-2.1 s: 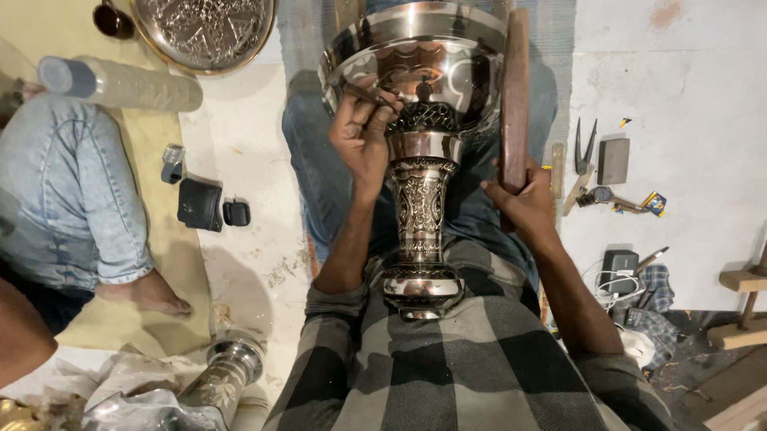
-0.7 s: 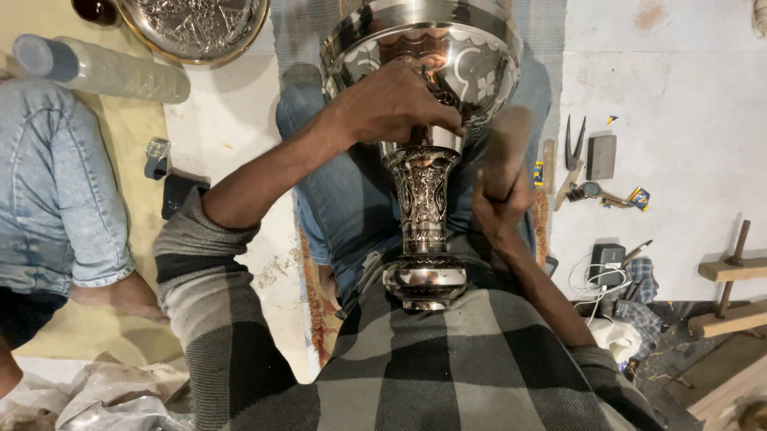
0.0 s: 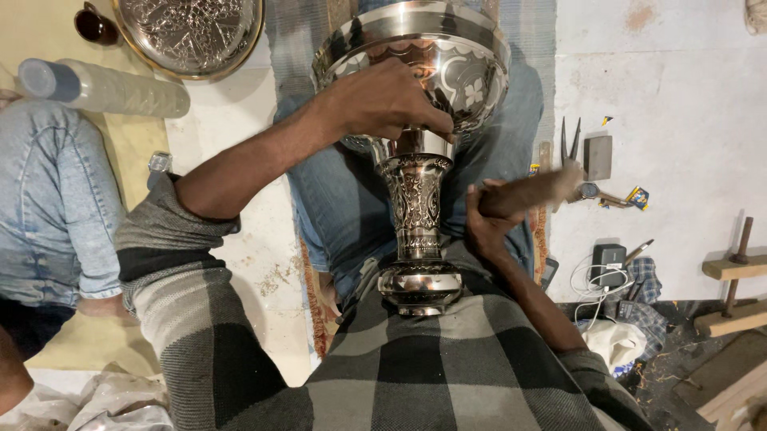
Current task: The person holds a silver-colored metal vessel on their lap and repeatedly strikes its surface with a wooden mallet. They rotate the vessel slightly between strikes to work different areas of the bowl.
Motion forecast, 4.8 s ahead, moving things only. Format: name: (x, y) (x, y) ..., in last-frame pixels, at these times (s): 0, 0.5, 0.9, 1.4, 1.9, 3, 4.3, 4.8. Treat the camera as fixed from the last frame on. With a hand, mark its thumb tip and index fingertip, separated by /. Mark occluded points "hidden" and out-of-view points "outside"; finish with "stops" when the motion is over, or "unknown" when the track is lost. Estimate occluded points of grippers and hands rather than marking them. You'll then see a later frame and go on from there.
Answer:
wooden mallet stick: (527, 193) (515, 182) (483, 90) (439, 108) (496, 152) (504, 156) (421, 86) (442, 70)
small metal chisel: (443, 133) (438, 131) (413, 105) (432, 111) (455, 118) (450, 130) hidden (407, 98)
left hand: (418, 127)/(453, 132) (413, 109)/(446, 121) (383, 114)/(414, 94) (402, 116)/(416, 106) (430, 113)/(456, 113) (426, 122)/(455, 128) (388, 116)/(386, 100) (394, 104)/(416, 81)
right hand: (478, 180)/(496, 181) (478, 158)/(487, 158) (512, 150)/(525, 128) (512, 147)/(514, 121) (471, 191)/(484, 184) (492, 185)/(509, 184) (475, 86)/(482, 64) (477, 142)/(488, 122)

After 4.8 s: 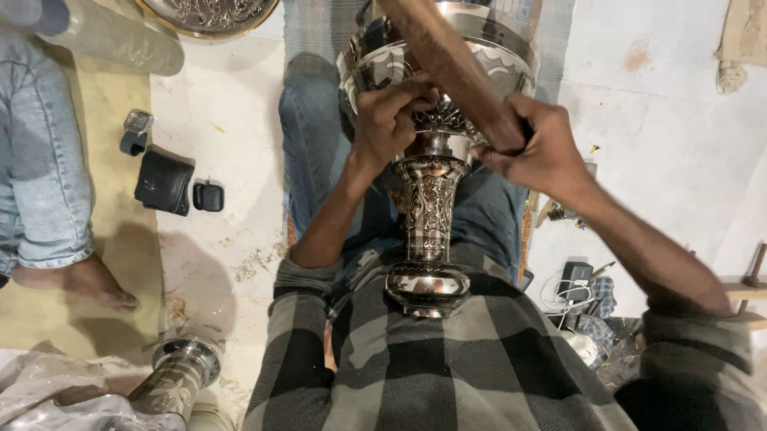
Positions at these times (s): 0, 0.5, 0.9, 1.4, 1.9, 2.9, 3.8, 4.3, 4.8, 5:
wooden mallet stick: (459, 74) (501, 121) (509, 158) (524, 203) (497, 111) (420, 83) (500, 103) (437, 68) (416, 92) (380, 98)
small metal chisel: (419, 96) (452, 113) (460, 123) (457, 130) (435, 103) hidden (427, 101) (407, 104) hidden hidden
left hand: (405, 100)/(433, 81) (426, 116)/(455, 109) (421, 90)/(466, 113) (435, 119)/(462, 135) (423, 97)/(439, 99) (389, 108)/(392, 90) (400, 107)/(434, 89) (392, 101)/(416, 92) (392, 108)/(386, 102) (393, 107)/(382, 93)
right hand: (481, 151)/(496, 133) (509, 174)/(521, 151) (472, 209)/(486, 200) (482, 197)/(498, 200) (526, 179)/(542, 164) (487, 104)/(491, 63) (534, 156)/(547, 134) (520, 125)/(529, 80) (454, 80)/(465, 58) (433, 98)/(438, 76)

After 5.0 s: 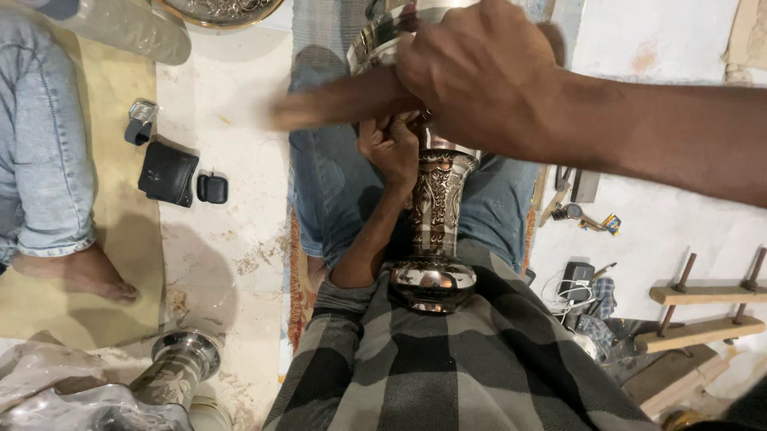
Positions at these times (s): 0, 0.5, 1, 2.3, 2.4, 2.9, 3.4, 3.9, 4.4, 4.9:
wooden mallet stick: (389, 91) (392, 83) (457, 102) (434, 89) (407, 85) (419, 92) (439, 91) (462, 113) (481, 88) (443, 91)
left hand: (399, 102)/(389, 87) (396, 107)/(397, 91) (405, 111)/(423, 98) (404, 110)/(408, 105) (401, 116)/(402, 94) (404, 105)/(405, 102) (404, 111)/(414, 110) (421, 131)/(429, 115) (403, 99)/(435, 86) (395, 113)/(419, 100)
right hand: (443, 92)/(449, 70) (470, 82)/(472, 52) (543, 141)/(549, 111) (491, 105)/(482, 57) (497, 95)/(496, 62) (456, 88)/(463, 70) (495, 93)/(490, 65) (529, 156)/(533, 122) (516, 151)/(524, 128) (518, 136)/(525, 99)

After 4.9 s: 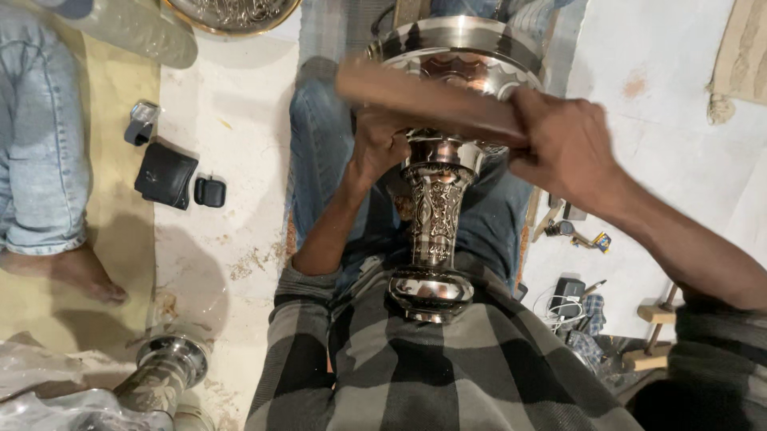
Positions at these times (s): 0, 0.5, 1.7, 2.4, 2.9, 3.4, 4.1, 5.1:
wooden mallet stick: (443, 107) (416, 112) (521, 129) (461, 72) (466, 80) (393, 83) (501, 76) (496, 165)
small metal chisel: hidden hidden (416, 95) hidden hidden hidden (419, 92) (462, 116)
left hand: (395, 125)/(420, 114) (402, 130)/(409, 128) (423, 99)/(421, 82) (420, 108)/(430, 88) (422, 95)/(448, 86) (416, 108)/(413, 92) (420, 96)/(440, 69) (438, 115)/(464, 131)
right hand: (515, 153)/(522, 118) (493, 144)/(496, 114) (483, 191)/(495, 180) (513, 101)/(517, 63) (543, 120)/(547, 83) (463, 107)/(464, 51) (478, 165)/(483, 145) (494, 187)/(503, 189)

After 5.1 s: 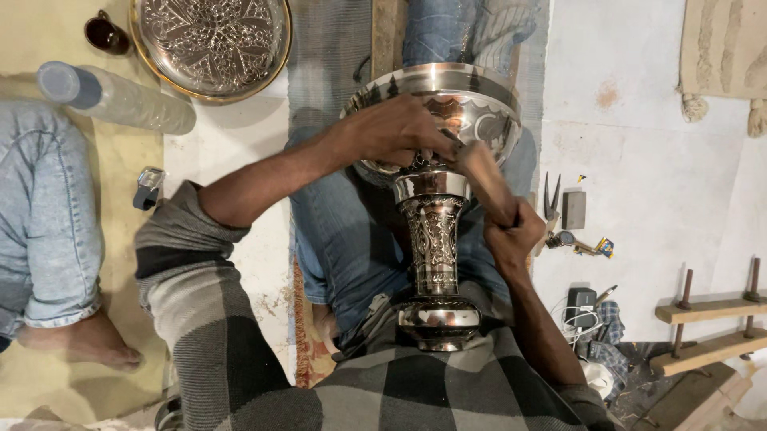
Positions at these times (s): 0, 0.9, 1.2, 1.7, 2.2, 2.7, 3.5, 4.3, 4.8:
wooden mallet stick: (489, 186) (508, 229) (485, 184) (523, 113) (461, 107) (583, 124) (512, 187) (509, 157) (493, 145)
small metal chisel: (449, 146) (440, 176) (431, 155) (414, 143) (415, 138) (428, 146) (445, 165) (413, 147) (415, 157)
left hand: (427, 147)/(453, 159) (431, 163)/(445, 179) (412, 143)/(441, 153) (390, 142)/(421, 131) (396, 140)/(422, 132) (402, 142)/(433, 137) (413, 151)/(443, 166) (397, 142)/(424, 136) (396, 149)/(419, 141)
right hand: (490, 207)/(500, 208) (487, 215)/(497, 211) (501, 211)/(511, 204) (520, 154)/(525, 138) (497, 152)/(505, 137) (519, 175)/(529, 175) (509, 205)/(517, 196) (549, 192)/(554, 178) (541, 176)/(550, 161)

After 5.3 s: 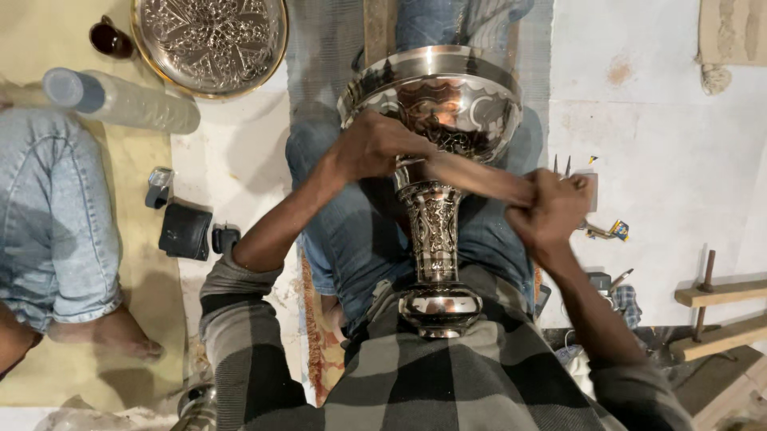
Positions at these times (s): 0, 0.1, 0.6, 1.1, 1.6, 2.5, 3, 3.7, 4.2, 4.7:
engraved silver metal vessel: (431, 177) (429, 173) (422, 174) (406, 179) (411, 181) (409, 182) (416, 181) (416, 182) (407, 182) (402, 181)
wooden mallet stick: (494, 183) (487, 184) (496, 180) (473, 169) (499, 175) (467, 108) (461, 78) (440, 75) (504, 103) (532, 148)
small metal chisel: (419, 156) (422, 140) (459, 89) (451, 122) (461, 138) (418, 128) (411, 116) (424, 123) (446, 129) (455, 143)
left hand: (410, 150)/(429, 150) (419, 145)/(428, 138) (452, 110)/(471, 76) (414, 119)/(460, 114) (444, 131)/(471, 142) (410, 137)/(431, 112) (401, 127)/(416, 108) (411, 131)/(428, 121) (418, 130)/(459, 125) (411, 127)/(463, 136)
right hand: (522, 204)/(531, 188) (504, 215)/(512, 202) (456, 222)/(470, 212) (446, 210)/(460, 199) (458, 208)/(472, 203) (526, 163)/(537, 140) (525, 138)/(530, 108) (516, 125)/(525, 100) (518, 173)/(537, 169) (488, 194)/(502, 190)

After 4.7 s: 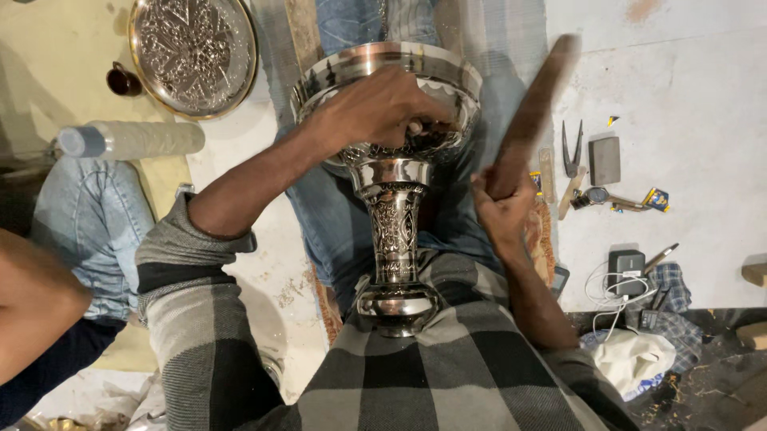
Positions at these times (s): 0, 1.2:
wooden mallet stick: (530, 120) (508, 150)
left hand: (394, 116)/(449, 118) (411, 119)/(454, 130)

